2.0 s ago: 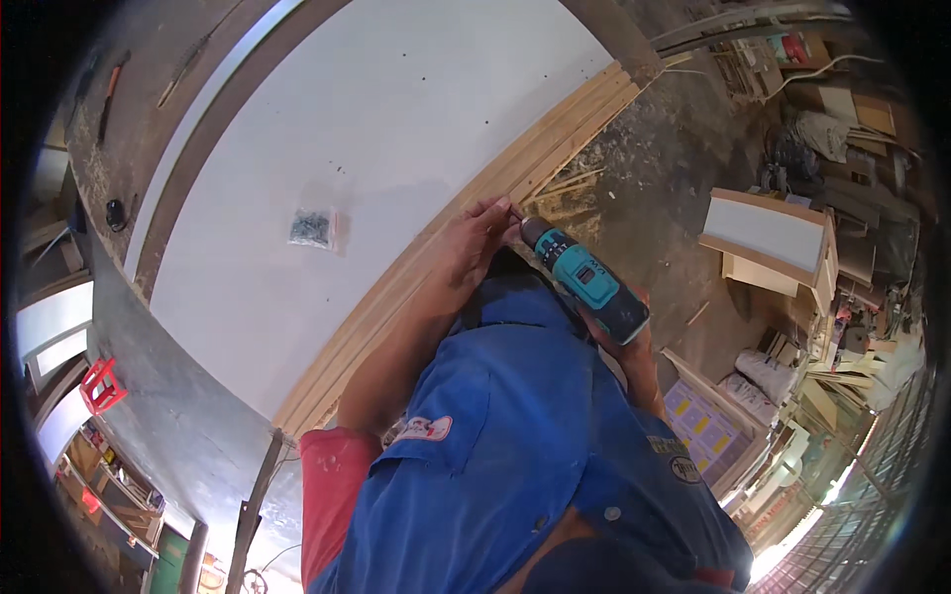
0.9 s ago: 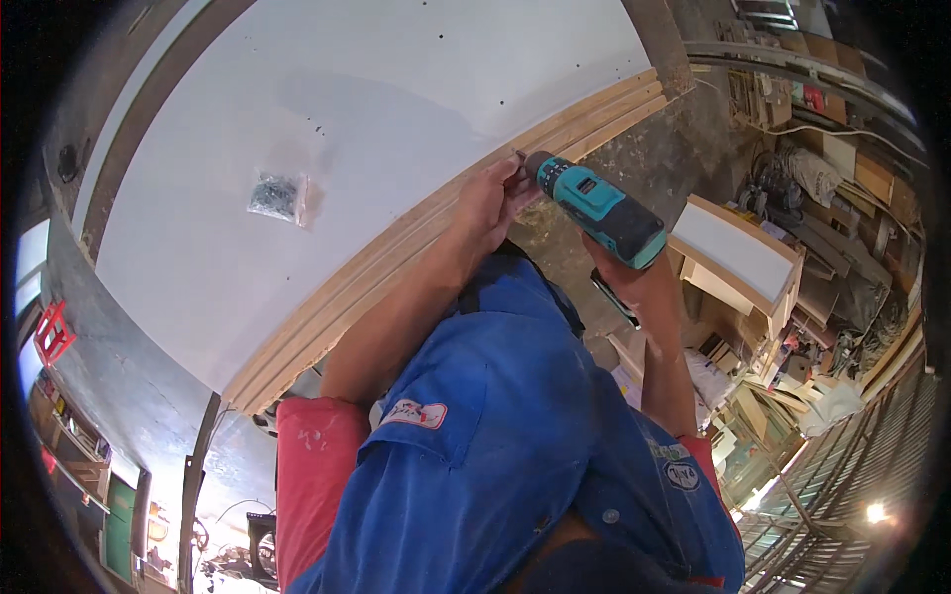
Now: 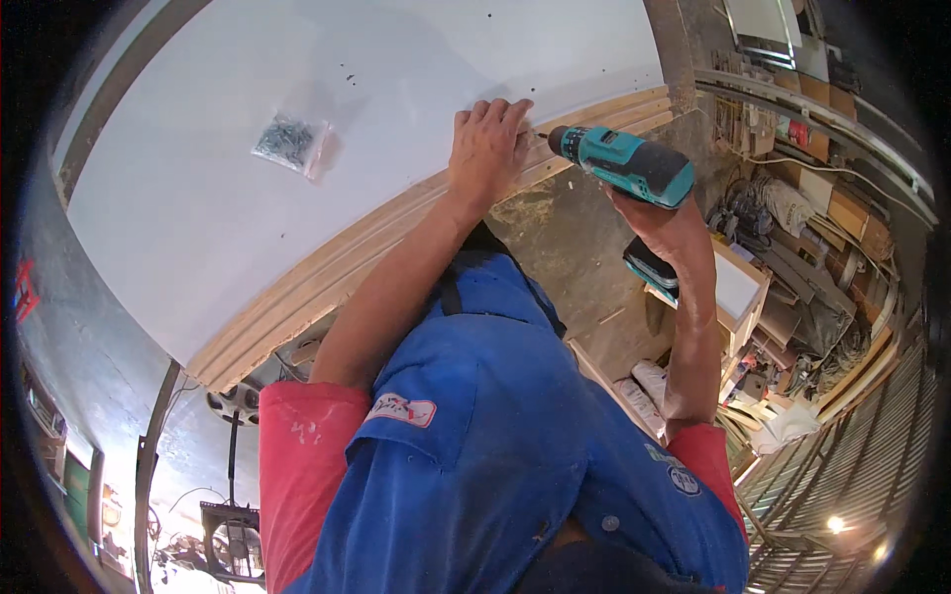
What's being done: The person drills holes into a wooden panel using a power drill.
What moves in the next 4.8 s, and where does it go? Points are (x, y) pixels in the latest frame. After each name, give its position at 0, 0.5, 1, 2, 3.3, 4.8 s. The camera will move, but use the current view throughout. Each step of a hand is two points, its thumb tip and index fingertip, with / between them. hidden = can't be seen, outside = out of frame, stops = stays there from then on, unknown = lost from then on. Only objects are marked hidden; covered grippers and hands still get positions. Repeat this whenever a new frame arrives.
left hand: (526, 138)/(531, 106) (527, 138)/(531, 100) (528, 135)/(534, 99) (526, 135)/(518, 74) (523, 139)/(519, 80) (525, 136)/(529, 124)

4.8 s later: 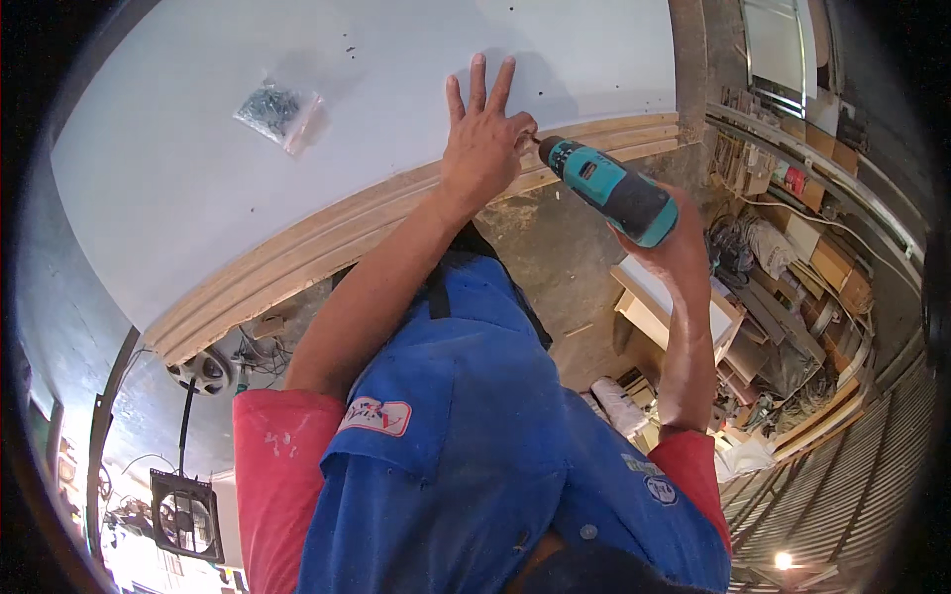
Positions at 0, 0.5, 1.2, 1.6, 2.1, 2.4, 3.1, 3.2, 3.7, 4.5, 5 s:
teal cordless drill: (611, 189) (603, 184) (571, 293) (530, 306) (473, 283) (465, 290) (453, 271) (452, 274) (450, 283) stops
left hand: (523, 140)/(530, 128) (519, 136)/(523, 126) (519, 120)/(524, 119) (351, 97)/(352, 81) (278, 90)/(277, 83) (270, 100)/(293, 89) (272, 95)/(292, 85) (275, 96)/(291, 84) (282, 89)/(284, 77) (276, 76)/(278, 67) (265, 73)/(270, 70)
right hand: (612, 224)/(620, 191) (615, 209)/(614, 174) (550, 314)/(567, 298) (512, 324)/(529, 311) (459, 308)/(481, 291) (446, 318)/(471, 301) (445, 310)/(463, 284) (445, 310)/(463, 284) (443, 320)/(472, 281) (437, 317)/(460, 279) (441, 321)/(463, 283)

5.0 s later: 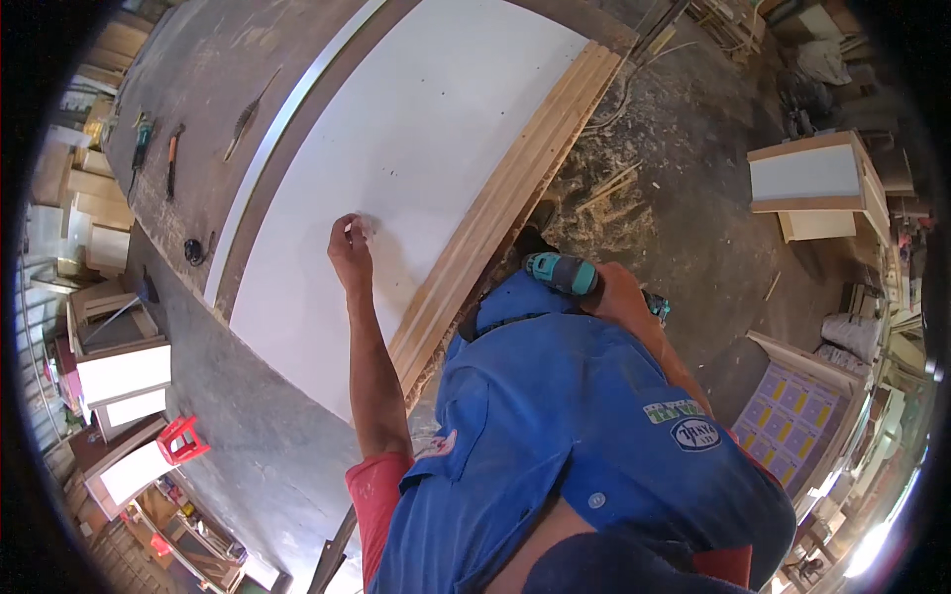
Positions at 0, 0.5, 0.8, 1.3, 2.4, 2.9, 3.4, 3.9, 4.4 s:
teal cordless drill: (562, 273) (567, 273) (594, 262) (620, 198) (629, 138) (618, 131) (615, 115) (563, 117) (596, 96)
small dark screw: hidden hidden hidden (524, 177) (550, 155) (547, 152) (547, 150) (534, 148) hidden
left hand: (359, 220)/(361, 218) (344, 220)/(347, 217) (446, 213)/(448, 207) (514, 173)/(519, 174) (540, 159)/(550, 151) (542, 156)/(551, 145) (545, 155)/(553, 144) (597, 96)/(556, 65) (549, 134)/(496, 117)
right hand: (578, 301)/(573, 262) (583, 304)/(579, 263) (598, 285)/(592, 245) (627, 220)/(610, 180) (641, 162)/(626, 142) (640, 154)/(620, 127) (642, 142)/(621, 103) (621, 123)/(591, 99) (620, 125)/(603, 105)

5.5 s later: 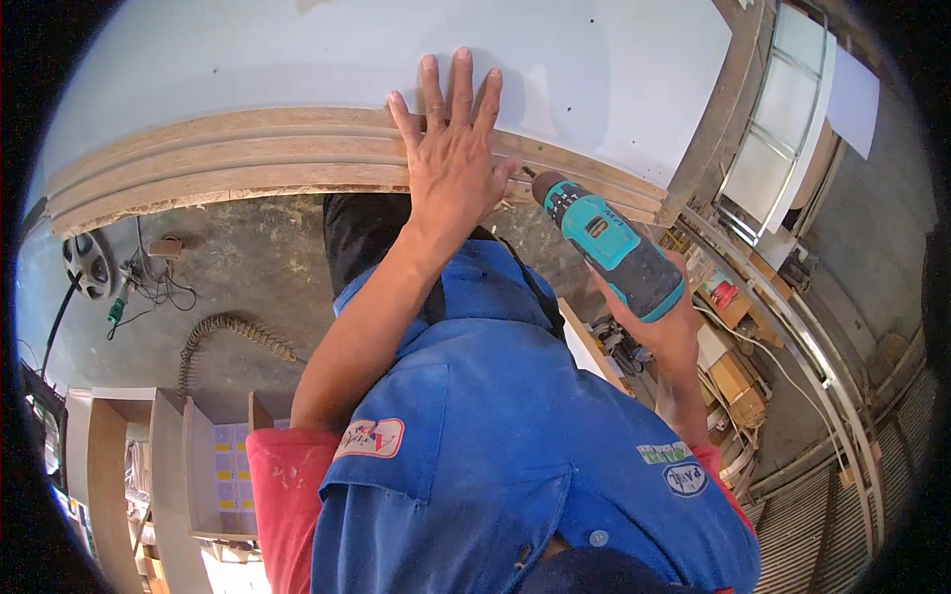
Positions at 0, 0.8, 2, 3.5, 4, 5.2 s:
teal cordless drill: (611, 247) (615, 242) (606, 243) (641, 263) (551, 261) (362, 303)
right hand: (605, 287)/(625, 241) (591, 274)/(607, 257) (597, 288)/(616, 231) (614, 282)/(626, 260) (528, 283)/(546, 267) (331, 315)/(357, 308)

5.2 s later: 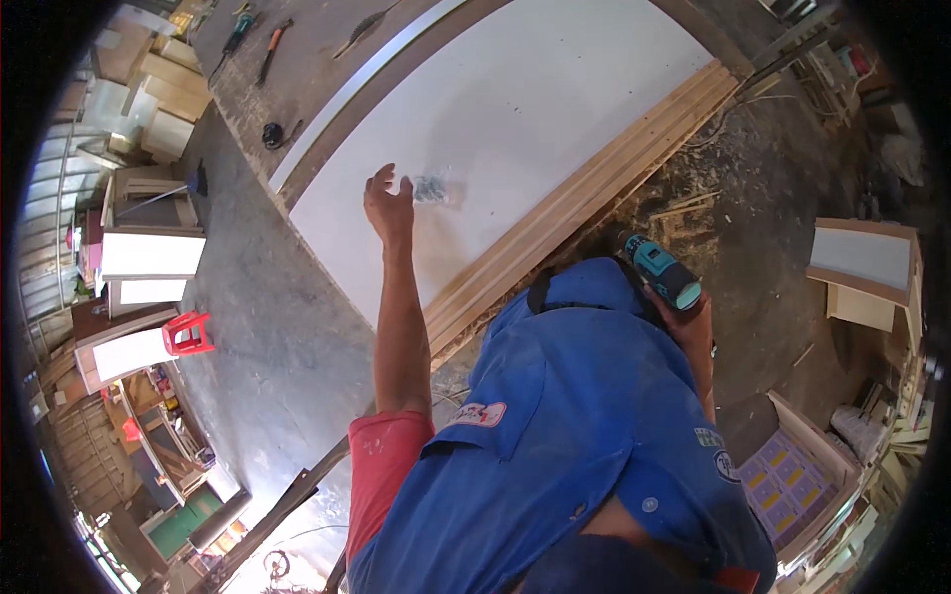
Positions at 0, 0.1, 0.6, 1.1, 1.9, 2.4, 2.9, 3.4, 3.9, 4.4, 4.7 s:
teal cordless drill: (661, 272) (656, 270) (637, 294) (634, 312) (642, 318) (630, 332) (652, 320) (652, 286) (644, 280) (636, 244) (633, 237)
small dark screw: hidden hidden hidden hidden hidden (568, 265) (587, 264) (581, 247) (580, 245) (562, 242) (559, 242)
left hand: (413, 176)/(402, 164) (430, 181)/(421, 172) (439, 186)/(437, 182) (439, 190)/(441, 182) (453, 222)/(451, 215) (556, 261)/(562, 256) (574, 254)/(582, 253) (572, 245)/(587, 244) (574, 248)/(585, 245) (563, 266)/(548, 242) (559, 251)/(511, 209)
right hand: (649, 289)/(663, 282) (646, 288)/(659, 280) (638, 320)/(650, 301) (634, 341)/(646, 312) (639, 346)/(648, 322) (631, 348)/(633, 317) (647, 346)/(650, 319) (644, 322)/(655, 299) (642, 313)/(644, 294) (626, 279)/(640, 250) (626, 271)/(634, 244)

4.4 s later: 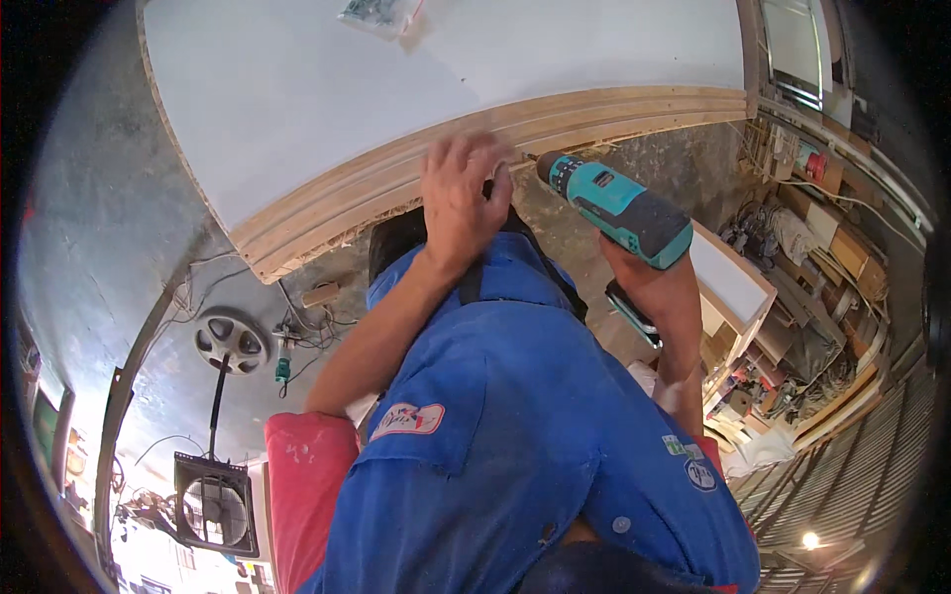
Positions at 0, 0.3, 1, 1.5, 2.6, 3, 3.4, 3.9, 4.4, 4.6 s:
left hand: (507, 179)/(502, 143) (505, 157)/(485, 83) (508, 159)/(486, 85) unknown
right hand: (597, 243)/(616, 214) (603, 236)/(617, 207) (608, 239)/(625, 213) (597, 237)/(606, 210) (603, 245)/(623, 220) (605, 258)/(629, 219) (606, 267)/(630, 209) (608, 264)/(631, 202) (611, 252)/(632, 204) (606, 263)/(619, 232)

